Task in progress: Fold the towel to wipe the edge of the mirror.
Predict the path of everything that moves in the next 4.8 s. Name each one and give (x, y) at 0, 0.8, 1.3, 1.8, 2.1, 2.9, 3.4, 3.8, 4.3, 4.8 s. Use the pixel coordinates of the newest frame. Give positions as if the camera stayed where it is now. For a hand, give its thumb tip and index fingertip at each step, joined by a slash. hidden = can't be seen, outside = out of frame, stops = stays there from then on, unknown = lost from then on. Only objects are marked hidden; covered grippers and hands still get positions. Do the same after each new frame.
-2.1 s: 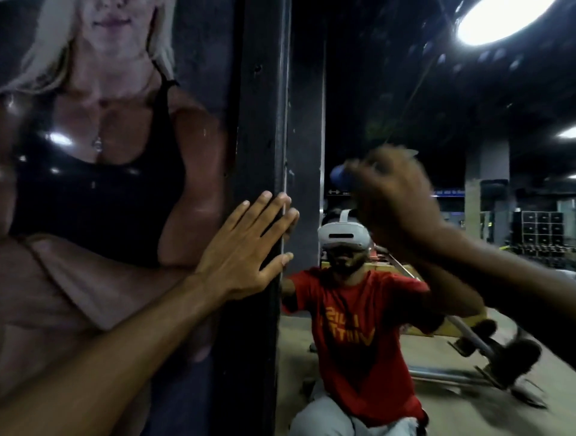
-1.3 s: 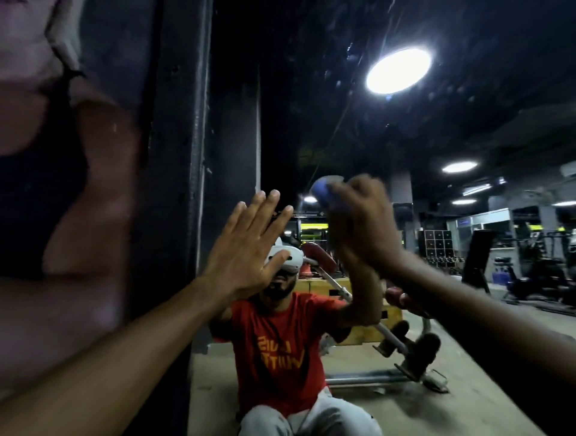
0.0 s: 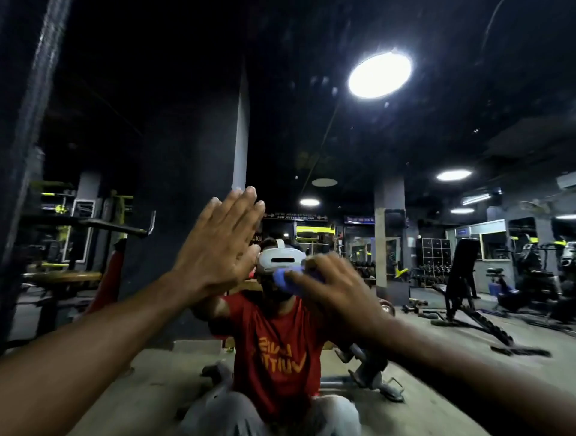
blue towel: (291, 278) (395, 257) (424, 295) (488, 256) (530, 232) outside outside outside outside outside
left hand: (256, 247)/(257, 201) (369, 262)/(366, 216) (404, 258)/(403, 212) (441, 259)/(438, 215) (462, 263)/(455, 220) (567, 263)/(558, 222) outside outside outside outside
right hand: (299, 292)/(292, 272) (402, 268)/(399, 248) (428, 317)/(427, 286) (503, 269)/(496, 251) (543, 241)/(540, 224) outside outside outside outside outside

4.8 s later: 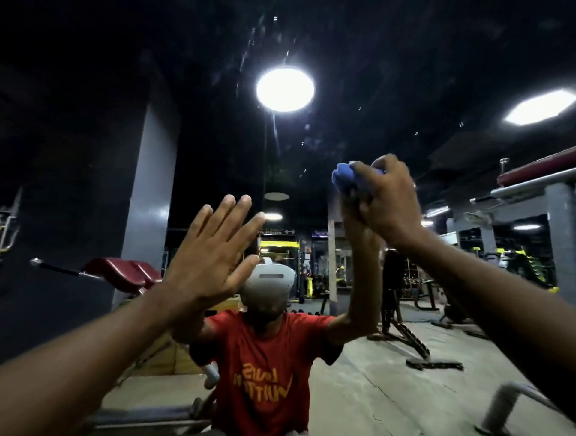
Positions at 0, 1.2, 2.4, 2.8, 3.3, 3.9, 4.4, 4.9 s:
blue towel: (353, 179) (444, 197) (539, 241) (553, 292) outside outside outside outside
left hand: (254, 256)/(256, 213) (384, 262)/(380, 219) (495, 270)/(481, 227) (493, 272)/(482, 228) (541, 269)/(527, 229) outside/(569, 229) outside outside
right hand: (358, 185)/(354, 167) (459, 199)/(455, 178) (533, 252)/(532, 235) (547, 306)/(541, 286) outside outside outside outside

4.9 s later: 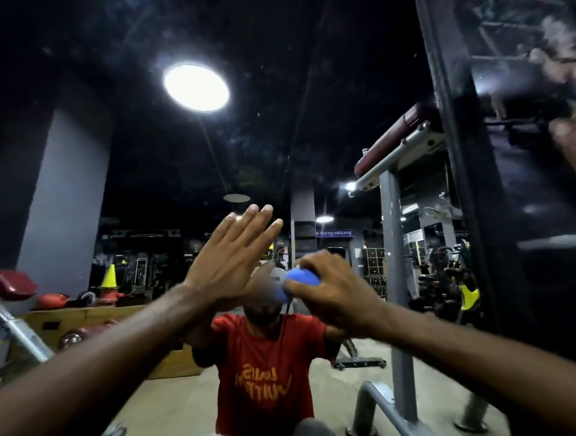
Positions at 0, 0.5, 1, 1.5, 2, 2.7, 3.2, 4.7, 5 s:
blue towel: (301, 281) (368, 268) (436, 242) (468, 282) (459, 244) (376, 270) (324, 279) (49, 342) (58, 285)
left hand: (269, 263)/(273, 221) (324, 254)/(323, 212) (386, 268)/(381, 229) (393, 333)/(389, 285) (341, 350)/(330, 298) (247, 386)/(237, 328) (187, 402)/(184, 343) outside outside
right hand: (291, 290)/(288, 278) (364, 280)/(358, 263) (436, 255)/(430, 231) (468, 294)/(460, 268) (470, 256)/(462, 235) (371, 284)/(371, 258) (317, 293)/(317, 267) (39, 357)/(26, 331) (65, 298)/(51, 271)

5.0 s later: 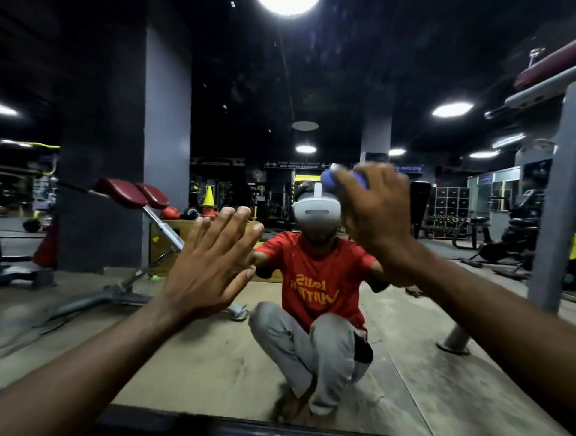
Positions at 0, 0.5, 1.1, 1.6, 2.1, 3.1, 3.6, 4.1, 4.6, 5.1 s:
blue towel: (342, 181) (251, 241) (206, 244) (208, 227) (192, 220) (181, 190) (70, 189) outside outside outside
left hand: (250, 267)/(253, 223) (206, 243)/(208, 200) (159, 247)/(167, 207) (143, 249)/(152, 211) (109, 246)/(125, 209) (54, 247)/(68, 208) outside/(9, 212) outside outside outside
right hand: (344, 192)/(341, 167) (257, 241)/(247, 235) (208, 250)/(203, 236) (201, 251)/(212, 208) (181, 225)/(202, 198) (171, 189)/(194, 171) (65, 199)/(69, 173) outside outside outside

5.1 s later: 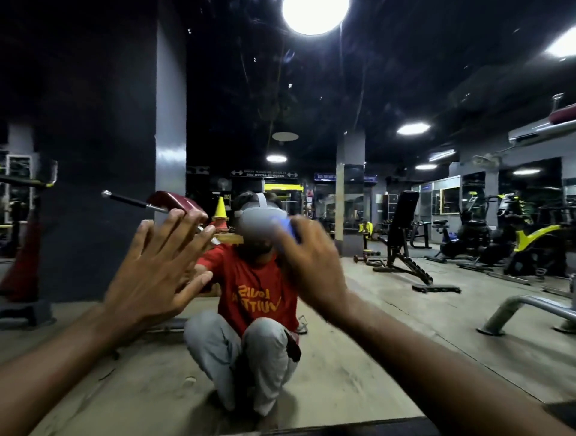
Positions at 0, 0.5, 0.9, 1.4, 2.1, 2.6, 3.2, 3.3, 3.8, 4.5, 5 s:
blue towel: (286, 229) (281, 193) (190, 238) (95, 296) (3, 293) outside outside outside outside outside outside
left hand: (205, 274)/(204, 224) (164, 269)/(158, 221) (90, 278)/(98, 229) (0, 296)/(13, 243) outside outside outside outside outside outside outside
right hand: (278, 244)/(277, 221) (277, 206)/(285, 182) (194, 261)/(182, 232) (116, 316)/(77, 294) (24, 305)/outside outside outside outside outside outside outside

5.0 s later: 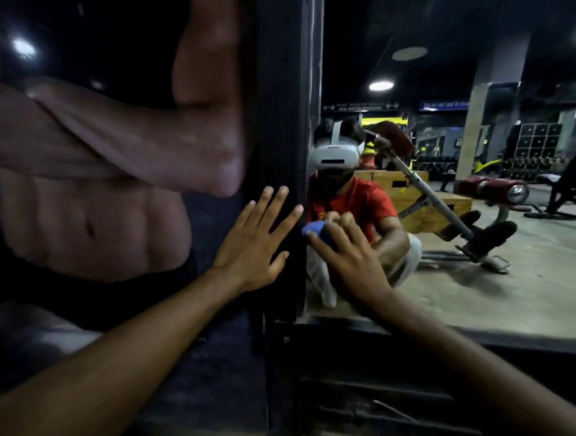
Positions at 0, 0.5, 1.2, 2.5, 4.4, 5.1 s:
blue towel: (316, 231) (375, 196) (429, 205) (464, 295) outside outside
left hand: (284, 254)/(296, 204) (303, 263)/(310, 215) (358, 262)/(361, 217) (402, 297)/(408, 255) (565, 324)/outside outside
right hand: (331, 248)/(314, 227) (376, 205)/(376, 182) (420, 225)/(434, 191) (451, 312)/(463, 279) outside outside

